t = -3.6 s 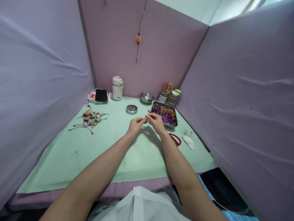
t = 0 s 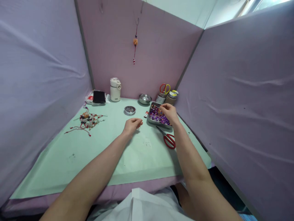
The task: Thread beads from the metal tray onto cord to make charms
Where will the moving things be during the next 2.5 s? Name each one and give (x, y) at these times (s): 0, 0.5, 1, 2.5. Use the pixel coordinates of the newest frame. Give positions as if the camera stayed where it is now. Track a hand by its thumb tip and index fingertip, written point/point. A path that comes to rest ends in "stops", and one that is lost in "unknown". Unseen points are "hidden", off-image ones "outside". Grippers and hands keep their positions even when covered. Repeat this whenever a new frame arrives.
right hand: (160, 108)/(160, 108) (153, 115)/(153, 114) (153, 114)/(152, 114) (145, 117)/(145, 115)

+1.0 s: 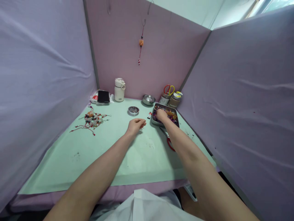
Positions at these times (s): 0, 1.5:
right hand: (156, 115)/(155, 115) (149, 118)/(149, 116)

